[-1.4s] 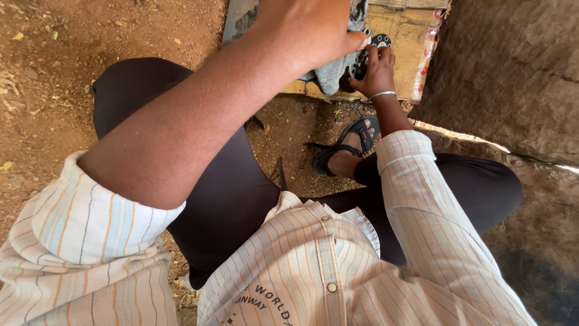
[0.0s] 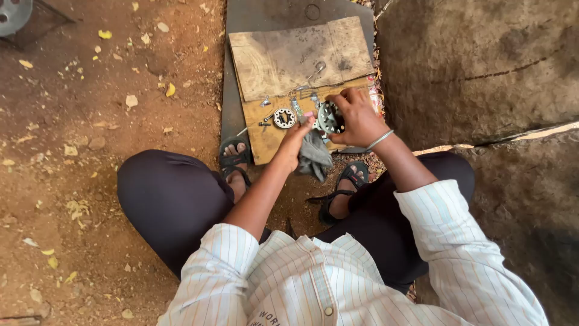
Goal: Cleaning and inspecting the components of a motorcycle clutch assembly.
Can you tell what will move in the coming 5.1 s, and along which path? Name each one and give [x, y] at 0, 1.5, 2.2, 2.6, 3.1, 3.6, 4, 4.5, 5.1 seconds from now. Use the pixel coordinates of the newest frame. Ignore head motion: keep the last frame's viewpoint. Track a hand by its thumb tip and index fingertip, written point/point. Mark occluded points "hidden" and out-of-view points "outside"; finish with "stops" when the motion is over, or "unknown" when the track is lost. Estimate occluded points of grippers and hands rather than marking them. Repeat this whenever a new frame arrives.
round perforated steel plate: [327, 118] [319, 125] [315, 131] [316, 135] [316, 136] [316, 138] [313, 144] [294, 133] [264, 47]
grey cloth rag: [313, 154] [301, 151] [304, 156] [304, 160] [306, 161] [301, 162] [299, 165] [283, 157] [250, 81]
star-shaped metal gear with shaft: [335, 116] [330, 122] [326, 128] [325, 133] [326, 134] [326, 134] [323, 130] [336, 117] [335, 101]
left hand: [312, 118]/[318, 118] [307, 125]/[309, 124] [306, 133]/[305, 133] [306, 137]/[306, 136] [307, 137]/[307, 139] [305, 140]/[304, 143] [305, 141]/[306, 143] [285, 133]/[286, 132] [252, 46]/[256, 40]
right hand: [331, 137]/[329, 97] [327, 134]/[327, 112] [324, 140]/[323, 119] [325, 145]/[321, 125] [324, 144]/[321, 124] [325, 146]/[320, 125] [327, 142]/[323, 121] [338, 126]/[338, 107] [335, 109]/[340, 93]

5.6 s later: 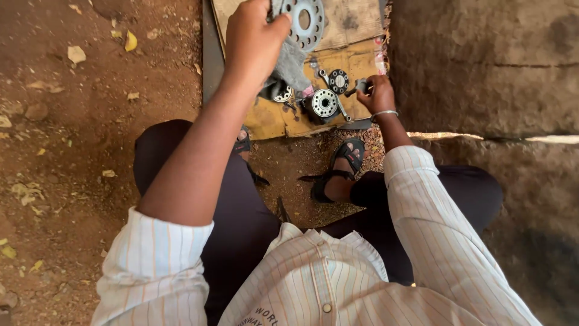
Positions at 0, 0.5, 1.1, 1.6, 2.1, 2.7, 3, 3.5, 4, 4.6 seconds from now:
round perforated steel plate: [304, 20] [315, 15] [331, 15] [338, 20] [267, 35] [279, 23] [297, 24] [303, 21] stops
grey cloth rag: [288, 65] [303, 64] [321, 63] [329, 66] [250, 81] [267, 62] [283, 67] [286, 68] [289, 72] [290, 76]
star-shaped metal gear with shaft: [361, 87] [349, 84] [342, 96] [341, 101] [355, 109] [332, 109] [330, 107] [329, 109] [326, 110] [322, 110]
left hand: [288, 16]/[285, 14] [299, 12]/[296, 10] [315, 5]/[307, 14] [320, 9]/[314, 24] [245, 42]/[244, 36] [261, 29]/[260, 24] [279, 33]/[283, 23] [287, 25]/[290, 17] [288, 28]/[288, 22] [288, 32]/[287, 30]
right hand: [358, 91]/[368, 81] [348, 94]/[355, 80] [340, 106]/[344, 90] [342, 109]/[340, 93] [362, 118]/[355, 98] [336, 121]/[334, 99] [336, 118]/[333, 97] [335, 119]/[331, 98] [331, 120]/[329, 101] [327, 121]/[324, 102]

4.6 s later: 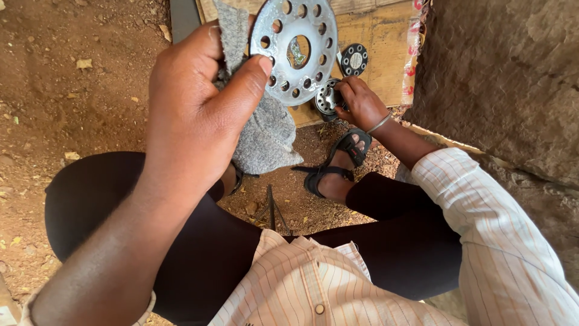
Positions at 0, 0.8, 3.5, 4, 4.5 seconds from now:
round perforated steel plate: [296, 51] [299, 54] hidden [362, 6] hidden
grey cloth rag: [265, 134] [267, 139] hidden [340, 52] hidden
right hand: [338, 109]/[337, 86] [333, 106]/[338, 85] [339, 94]/[346, 77] [337, 91]/[346, 73] [382, 98]/[404, 66]

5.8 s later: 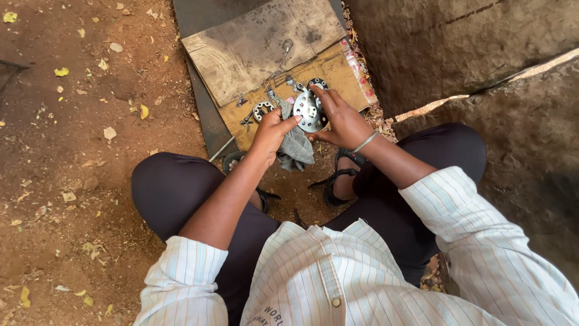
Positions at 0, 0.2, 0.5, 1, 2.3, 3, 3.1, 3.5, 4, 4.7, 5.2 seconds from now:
round perforated steel plate: [310, 111] [314, 111] [321, 114] [344, 103] [372, 116] [324, 129] [323, 129] [318, 129] [319, 130] [322, 140] [319, 135]
grey cloth rag: [294, 147] [296, 147] [291, 148] [278, 138] [277, 146] [282, 148] [284, 151] [290, 158] stops
left hand: [299, 118]/[300, 113] [303, 120]/[303, 112] [301, 125]/[303, 114] [280, 114]/[257, 74] [288, 123]/[276, 91] [289, 124]/[294, 124] [290, 127]/[295, 126] [300, 137]/[302, 133] [299, 138]/[301, 135] [305, 145]/[305, 144] [300, 139]/[303, 136]
right hand: [311, 141]/[312, 84] [319, 137]/[318, 81] [328, 138]/[323, 87] [356, 122]/[327, 100] [419, 123]/[337, 121] [316, 158]/[332, 103] [315, 158]/[332, 103] [314, 157]/[330, 102] [315, 153]/[332, 107] [321, 133]/[336, 120] [335, 118]/[339, 108]

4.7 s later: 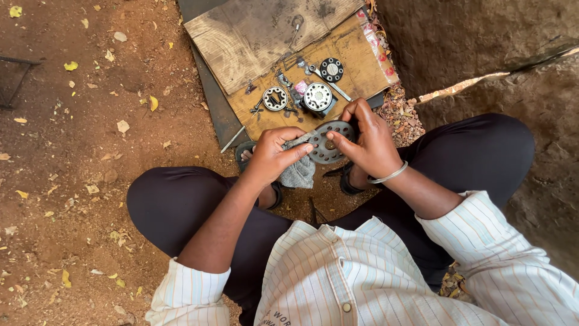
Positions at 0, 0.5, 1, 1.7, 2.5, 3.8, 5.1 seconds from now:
round perforated steel plate: [330, 143] [328, 135] [323, 124] [327, 118] [294, 109] [285, 127] [291, 124]
grey cloth rag: [298, 169] [296, 164] [296, 156] [315, 156] [324, 154] [294, 145] [308, 158]
left hand: [311, 148]/[312, 145] [307, 140]/[310, 135] [302, 129]/[306, 123] [303, 123]/[317, 120] [282, 112]/[286, 104] [258, 115]/[298, 113] [256, 108]/[292, 100]
right hand: [329, 136]/[347, 121] [347, 117]/[351, 105] [343, 110]/[327, 109] [350, 109]/[334, 106] [326, 153]/[327, 126] [298, 168]/[283, 142] [317, 174]/[301, 144]

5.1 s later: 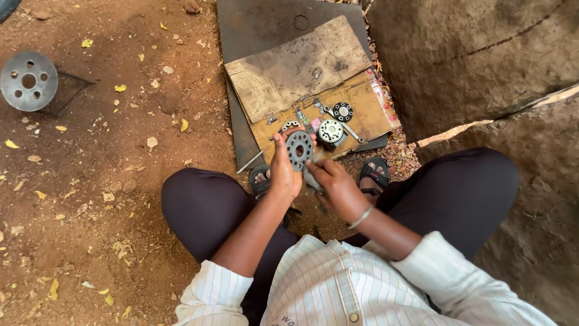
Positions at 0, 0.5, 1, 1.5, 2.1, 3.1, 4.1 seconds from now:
round perforated steel plate: [299, 150] [306, 148] [304, 174] [313, 162] [302, 160] [271, 124] [279, 97]
grey cloth rag: [313, 178] [309, 176] [318, 183] [333, 194] [308, 166] [363, 144] [319, 118]
left hand: [272, 135]/[301, 132] [276, 134]/[309, 132] [287, 150]/[299, 154] [277, 146]/[319, 133] [280, 146]/[312, 136] [261, 99]/[281, 105] [276, 77]/[287, 88]
right hand: [321, 194]/[308, 165] [315, 189]/[298, 161] [316, 190]/[313, 169] [331, 168]/[324, 164] [315, 184]/[301, 156] [365, 155]/[357, 146] [325, 121]/[318, 125]

